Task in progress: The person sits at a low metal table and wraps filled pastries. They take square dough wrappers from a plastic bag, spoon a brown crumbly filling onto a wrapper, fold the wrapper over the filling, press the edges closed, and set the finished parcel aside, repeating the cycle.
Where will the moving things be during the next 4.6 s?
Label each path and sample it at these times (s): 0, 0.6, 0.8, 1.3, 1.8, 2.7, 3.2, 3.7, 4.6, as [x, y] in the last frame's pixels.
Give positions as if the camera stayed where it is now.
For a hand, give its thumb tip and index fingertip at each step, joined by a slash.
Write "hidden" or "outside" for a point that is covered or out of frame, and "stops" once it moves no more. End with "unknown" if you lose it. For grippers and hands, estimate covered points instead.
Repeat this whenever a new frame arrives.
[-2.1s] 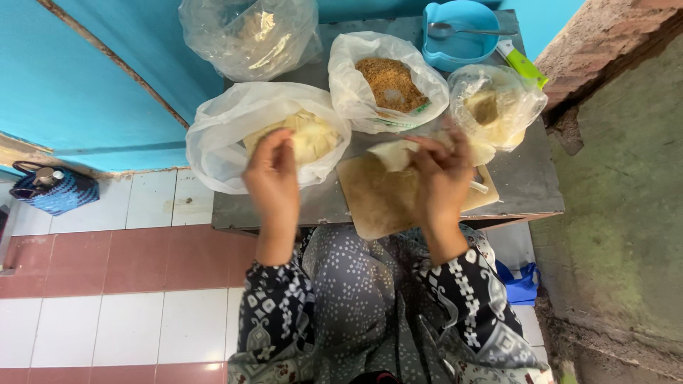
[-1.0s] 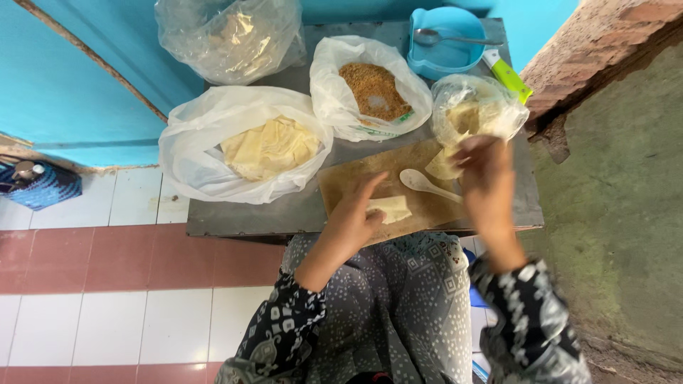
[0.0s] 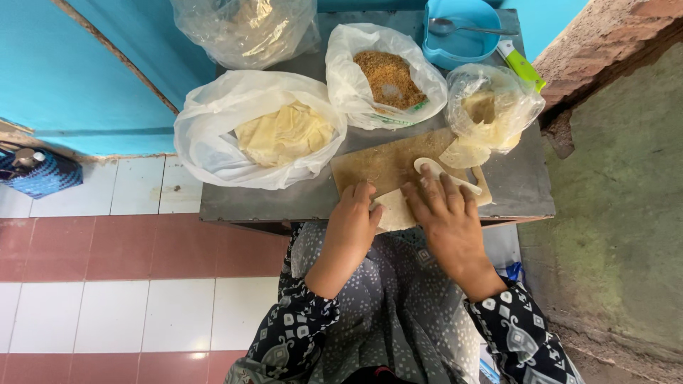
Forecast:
white plastic soup spoon: [441, 174] [437, 159] [421, 97] [385, 78] [410, 131] [446, 155] [445, 164] stops
pale dough wrapper: [394, 210] [399, 183] [395, 183] [392, 179] [392, 182] [397, 180] [393, 179] [390, 178] [389, 174]
left hand: [381, 208]/[370, 188] [388, 183]/[384, 180] [377, 187]/[373, 178] [374, 187]/[370, 169] [373, 186]/[367, 170] [388, 186]/[385, 175] [388, 190]/[388, 182] [387, 190]/[387, 179] [391, 191]/[387, 186]
right hand: [426, 214]/[404, 182] [451, 175]/[460, 144] [437, 117]/[443, 77] [405, 86]/[408, 52] [432, 146]/[448, 114] [449, 177]/[459, 145] [418, 178]/[438, 136] [399, 187]/[409, 137] [402, 183]/[413, 145]

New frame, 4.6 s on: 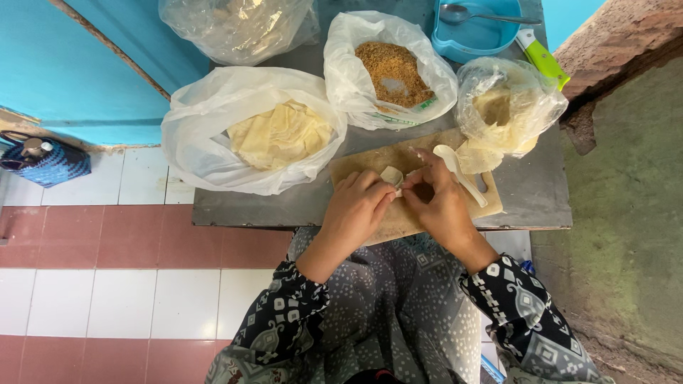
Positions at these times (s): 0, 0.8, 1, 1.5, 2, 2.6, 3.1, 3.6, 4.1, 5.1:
pale dough wrapper: [393, 180] [389, 181] [390, 187] [388, 188] [392, 190] [389, 187] [386, 175] [372, 137] hidden hidden
left hand: [394, 198]/[390, 193] [388, 198]/[383, 193] [386, 193]/[379, 191] [382, 202]/[378, 195] [378, 203]/[382, 193] [385, 213]/[376, 181] [380, 198]/[374, 157] [257, 160]/[242, 136] [240, 129]/[243, 127] [380, 182]/[387, 185]
right hand: [407, 190]/[419, 149] [397, 198]/[396, 165] [397, 195]/[403, 153] [396, 201]/[394, 170] [397, 202]/[398, 169] [399, 208]/[402, 170] [391, 185]/[395, 142] [384, 138]/[381, 101] outside [440, 223]/[459, 176]

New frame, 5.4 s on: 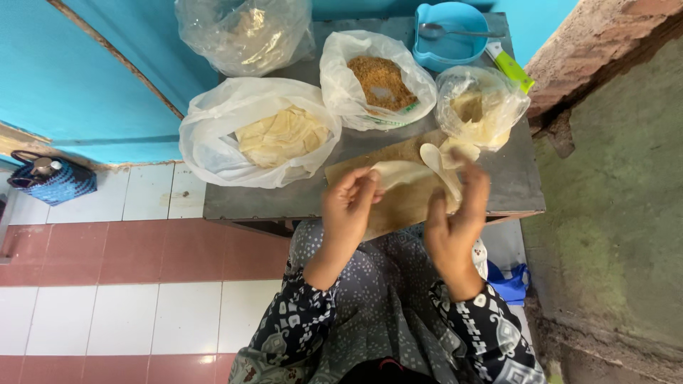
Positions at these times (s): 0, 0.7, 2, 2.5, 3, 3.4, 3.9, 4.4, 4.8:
white plastic soup spoon: [438, 169] [438, 169] [438, 169] [433, 162] [392, 82] [388, 84] [400, 90] [403, 207] [408, 226]
pale dough wrapper: [401, 174] [380, 181] [374, 209] [382, 205] stops
left hand: [372, 177]/[376, 169] [371, 184]/[375, 180] [364, 206]/[357, 203] [363, 206]/[356, 206] [369, 207]/[360, 202] [365, 210]/[358, 199] [361, 210]/[356, 199] [361, 213]/[354, 201] [367, 210]/[361, 196]
right hand: [445, 189]/[467, 156] [401, 181]/[426, 149] [397, 210]/[370, 182] [454, 177]/[463, 146] [406, 85]/[402, 47] [406, 85]/[412, 51] [418, 98]/[435, 64] [429, 220]/[441, 193] [423, 248]/[408, 225]

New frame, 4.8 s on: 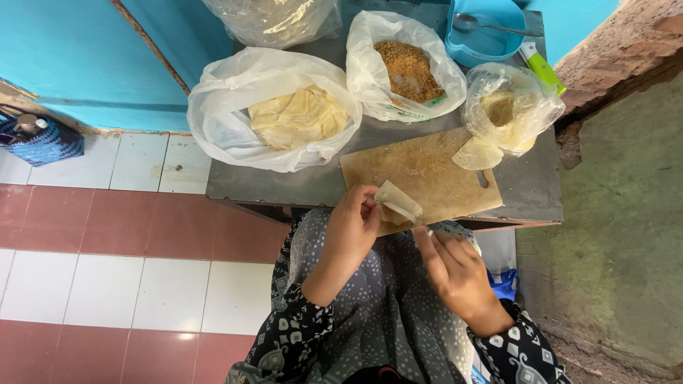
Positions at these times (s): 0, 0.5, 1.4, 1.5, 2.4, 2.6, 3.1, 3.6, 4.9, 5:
white plastic soup spoon: [425, 228] [448, 170] stops
pale dough wrapper: [396, 204] [397, 205] [389, 203] [389, 205] [389, 199] [388, 196] [389, 196] [385, 197] stops
left hand: [379, 207]/[375, 192] [385, 209]/[384, 194] [384, 211]/[379, 195] [384, 212]/[380, 198] [390, 223]/[386, 210] [389, 211]/[384, 205] [388, 209]/[382, 203] [383, 205]/[375, 202] [376, 209]/[378, 191] [373, 210]/[375, 188]
right hand: [435, 252]/[425, 228] [428, 207]/[443, 170] [396, 213]/[402, 165] [399, 216]/[406, 166] [400, 208]/[419, 170] [397, 205]/[410, 167] [397, 208]/[398, 178] [393, 205]/[396, 166] [389, 202]/[388, 179] [394, 209]/[389, 181]

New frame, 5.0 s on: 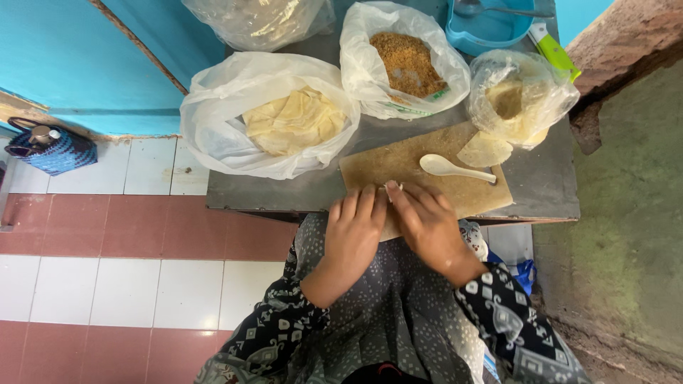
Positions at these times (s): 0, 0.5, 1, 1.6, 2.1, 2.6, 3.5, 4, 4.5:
pale dough wrapper: [387, 194] [393, 188] [385, 182] [382, 172] hidden hidden hidden hidden hidden
pale dough wrapper: hidden hidden hidden hidden hidden [287, 106] [343, 140] [317, 162] [349, 185]
left hand: [377, 212]/[378, 188] [383, 208]/[377, 171] [306, 189]/[292, 147] [254, 167]/[239, 126] [284, 101]/[282, 89] [284, 119]/[274, 107] [337, 152]/[352, 149] [308, 162]/[309, 152] [342, 182]/[343, 170]
right hand: [398, 210]/[391, 182] [404, 203]/[408, 163] [391, 191]/[392, 153] [389, 179]/[385, 146] outside [301, 101]/[276, 49] [353, 155]/[373, 89] [375, 115]/[398, 73] [359, 166]/[375, 120]

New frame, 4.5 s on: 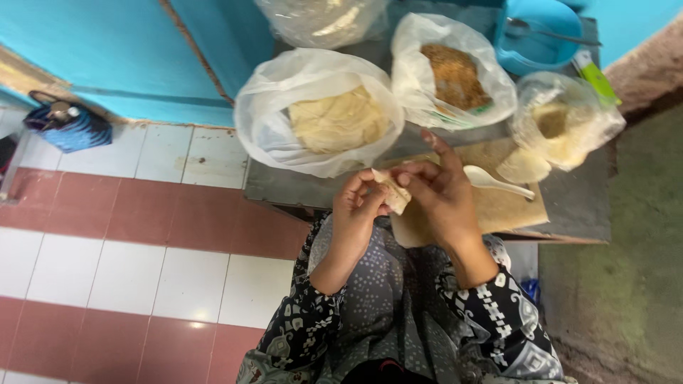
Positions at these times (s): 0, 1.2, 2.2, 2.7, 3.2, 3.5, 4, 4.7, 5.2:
white plastic soup spoon: [494, 182] [494, 182] [494, 182] [494, 182] [494, 182] [491, 184] [489, 98] stops
pale dough wrapper: [392, 192] [436, 208] [434, 213] [428, 217] [426, 216] [436, 214] [444, 201] [441, 202] [438, 201]
left hand: [383, 188]/[384, 177] [425, 233]/[433, 215] [438, 244]/[436, 214] [418, 214]/[418, 199] [412, 208]/[409, 199] [435, 203]/[427, 199] [429, 200]/[427, 196] [425, 198]/[423, 193] [421, 196]/[416, 185]
right hand: [406, 174]/[423, 132] [558, 154]/[557, 142] [551, 168]/[539, 150] [463, 237]/[437, 203] [463, 229]/[443, 194] [505, 197]/[508, 161] [504, 103]/[505, 61] [500, 109]/[508, 75] [502, 111]/[514, 77]

